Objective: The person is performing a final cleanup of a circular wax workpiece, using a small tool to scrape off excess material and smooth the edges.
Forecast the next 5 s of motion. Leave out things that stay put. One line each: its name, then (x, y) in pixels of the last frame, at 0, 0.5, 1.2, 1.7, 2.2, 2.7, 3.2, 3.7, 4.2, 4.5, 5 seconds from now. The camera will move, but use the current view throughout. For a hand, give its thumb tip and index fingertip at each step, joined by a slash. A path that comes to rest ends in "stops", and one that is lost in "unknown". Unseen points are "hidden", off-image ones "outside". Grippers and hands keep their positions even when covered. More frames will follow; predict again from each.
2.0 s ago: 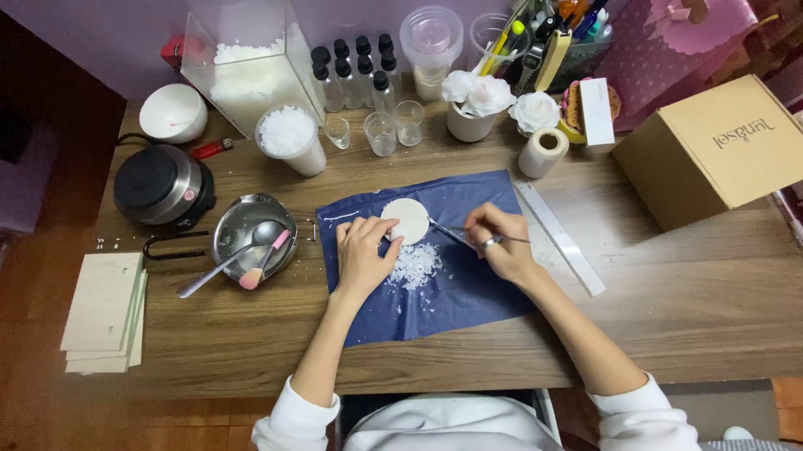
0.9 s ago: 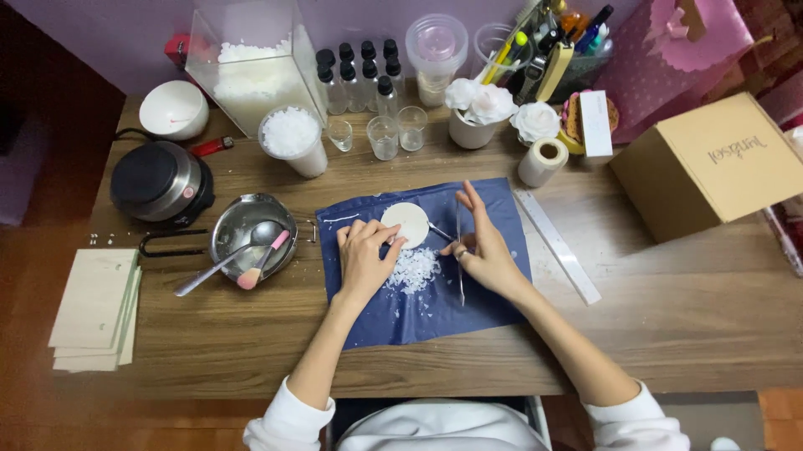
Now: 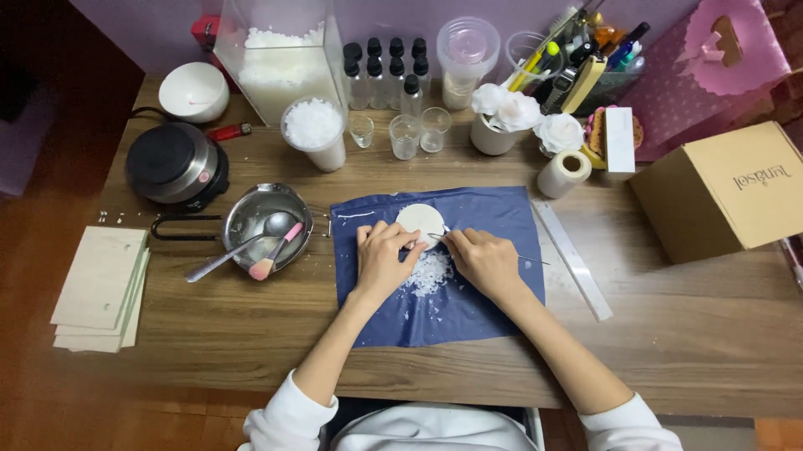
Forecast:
metal sculpting tool with spoon tip: (489, 249) (488, 251) (492, 243) (492, 243) (489, 245) (518, 239) stops
small white wax piece: hidden hidden hidden hidden (422, 245) (418, 240) (417, 234) (407, 225) stops
left hand: (422, 245)/(420, 236) (427, 244)/(422, 237) (428, 243)/(423, 240) (427, 244)/(422, 240) (427, 248)/(423, 242) (426, 249)/(422, 240) (426, 244)/(414, 234) (410, 229)/(414, 218) (410, 234)/(414, 227) (413, 231)/(413, 220) (418, 235)/(410, 218)
right hand: (452, 238)/(456, 241) (452, 246)/(453, 247) (452, 240)/(457, 244) (452, 242)/(460, 246) (448, 246)/(457, 250) (473, 229)/(481, 234) (500, 218)/(503, 217) (496, 218)/(500, 213) (462, 244)/(468, 238) (470, 242)/(475, 241) (474, 237)/(482, 240)

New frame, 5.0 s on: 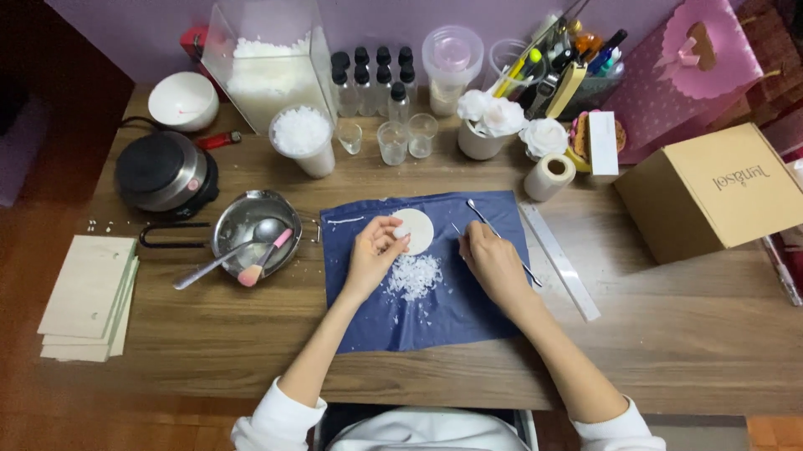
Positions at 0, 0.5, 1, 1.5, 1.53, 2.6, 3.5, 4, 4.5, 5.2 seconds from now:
thin metal scraping tool: (488, 262) (468, 272) (468, 272) (466, 272) (466, 272) (475, 263) (479, 271) (481, 263) (491, 257) (477, 258)
small white wax piece: (400, 232) (403, 235) (403, 239) (404, 239) (404, 239) (411, 243) (412, 249) (416, 253) (406, 243) (411, 241)
left hand: (408, 241)/(401, 223) (411, 241)/(414, 223) (414, 245)/(413, 234) (418, 249)/(409, 236) (418, 250)/(410, 237) (421, 254)/(413, 242) (418, 252)/(420, 250) (417, 253)/(422, 257) (402, 235)/(414, 232) (420, 251)/(420, 235)
right hand: (465, 241)/(472, 244) (432, 255)/(424, 251) (436, 255)/(427, 250) (438, 256)/(429, 250) (438, 257)/(429, 251) (447, 257)/(435, 248) (446, 267)/(447, 275) (444, 259)/(444, 263) (441, 255)/(463, 258) (442, 251)/(453, 255)

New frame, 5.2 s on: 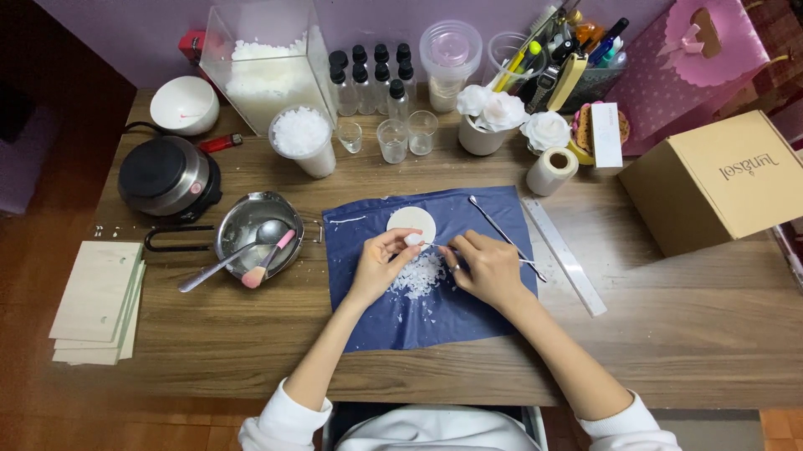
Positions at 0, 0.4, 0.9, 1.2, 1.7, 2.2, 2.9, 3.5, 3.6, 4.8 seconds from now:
thin metal scraping tool: (479, 254) (478, 265) (478, 262) (480, 266) (481, 275) (481, 277) (480, 275) (480, 272) (480, 272) (477, 264)
small white wax piece: (413, 239) (413, 243) (415, 245) (418, 249) (418, 252) (418, 254) (418, 257) (418, 260) (418, 260) (405, 239)
left hand: (422, 249)/(422, 233) (424, 253)/(421, 237) (424, 250)/(427, 234) (426, 253)/(428, 239) (426, 254)/(431, 249) (425, 256)/(431, 256) (420, 258)/(428, 262) (420, 262)/(428, 265) (420, 263)/(428, 265) (407, 240)/(415, 230)
right hand: (444, 249)/(455, 252) (443, 255)/(442, 255) (444, 254)/(445, 256) (457, 259)/(446, 256) (458, 267)/(445, 261) (457, 269)/(443, 262) (455, 271)/(441, 263) (453, 274)/(439, 267) (454, 274)/(442, 270) (428, 275)/(466, 275)

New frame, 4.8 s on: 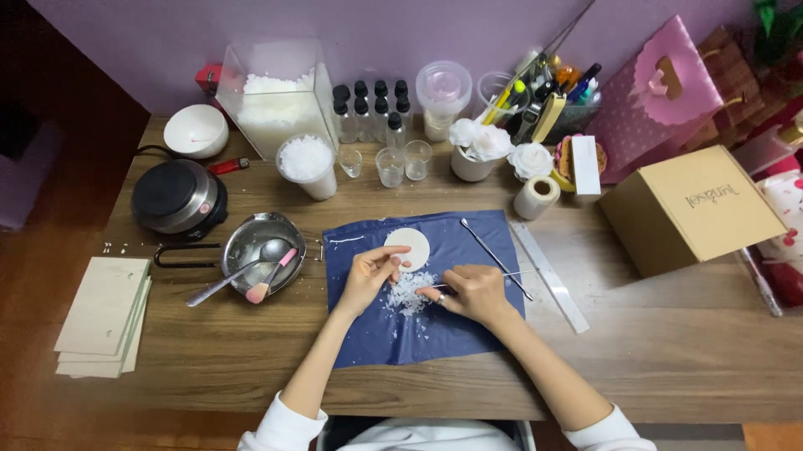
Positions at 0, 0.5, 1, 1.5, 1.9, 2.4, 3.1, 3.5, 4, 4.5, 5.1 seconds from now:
small white wax piece: (400, 257) (403, 257) (408, 263) (407, 270) (406, 267) (410, 268) (411, 274) (409, 269) (400, 261) stops
left hand: (402, 258)/(409, 249) (404, 259)/(413, 255) (414, 269)/(412, 262) (414, 270)/(417, 268) (414, 267)/(417, 265) (413, 269)/(420, 273) (414, 276)/(420, 291) (416, 274)/(411, 269) (411, 266)/(409, 267) (415, 269)/(401, 272) (416, 269)/(417, 270)
right hand: (421, 291)/(456, 291) (434, 281)/(432, 273) (440, 277)/(427, 267) (441, 278)/(435, 269) (447, 280)/(435, 276) (447, 285)/(441, 289) (444, 289)/(442, 295) (438, 279)/(437, 284) (438, 275)/(438, 272) stops

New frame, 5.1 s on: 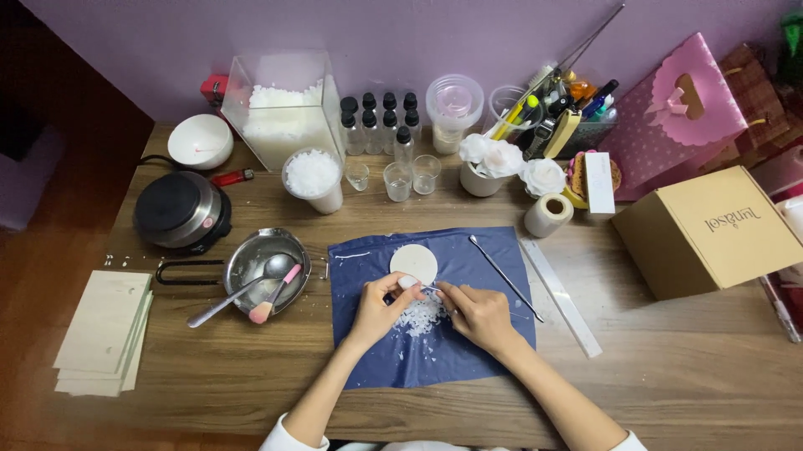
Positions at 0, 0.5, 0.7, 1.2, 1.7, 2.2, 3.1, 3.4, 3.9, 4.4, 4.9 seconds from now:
left hand: (421, 289)/(422, 290) (426, 293)/(427, 291) (419, 289)/(429, 287) (422, 289)/(429, 279) (419, 286)/(423, 297) (412, 289)/(418, 302) (416, 287)/(424, 283) (423, 289)/(429, 283) (417, 289)/(427, 292) (414, 291)/(412, 313) (415, 287)/(409, 314)
right hand: (444, 293)/(440, 288) (442, 293)/(438, 291) (447, 291)/(442, 288) (454, 303)/(440, 302) (457, 309)/(438, 304) (456, 310)/(432, 302) (455, 297)/(448, 301) (455, 297)/(445, 298) (456, 310)/(437, 302) (451, 310)/(437, 310) (446, 305)/(432, 304)

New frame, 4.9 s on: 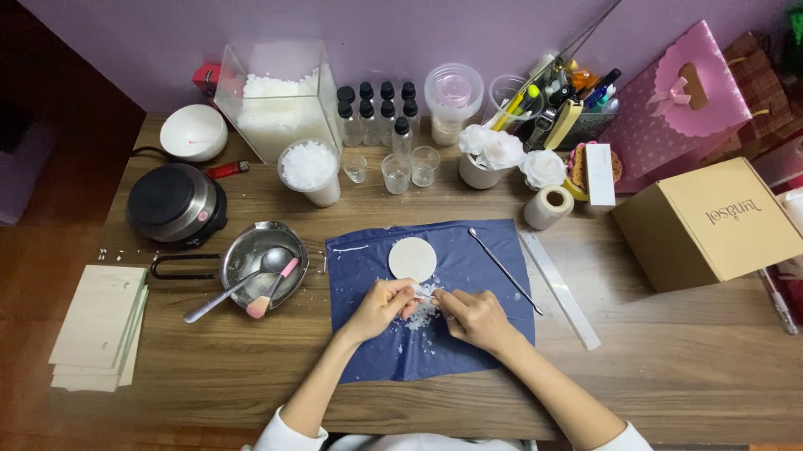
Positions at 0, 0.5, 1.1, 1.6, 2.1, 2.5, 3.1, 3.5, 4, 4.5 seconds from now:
small white wax piece: (417, 289) (418, 284) (418, 284) (418, 288) (421, 290) (422, 293) (402, 275) (404, 280) (415, 284) (415, 285)
left hand: (417, 284)/(411, 311) (421, 286)/(432, 281) (421, 288)/(433, 286) (419, 289)/(434, 295) (421, 291)/(434, 300) (424, 293)/(432, 306) (404, 276)/(417, 274) (405, 282)/(420, 285) (423, 287)/(425, 284) (421, 287)/(421, 295)

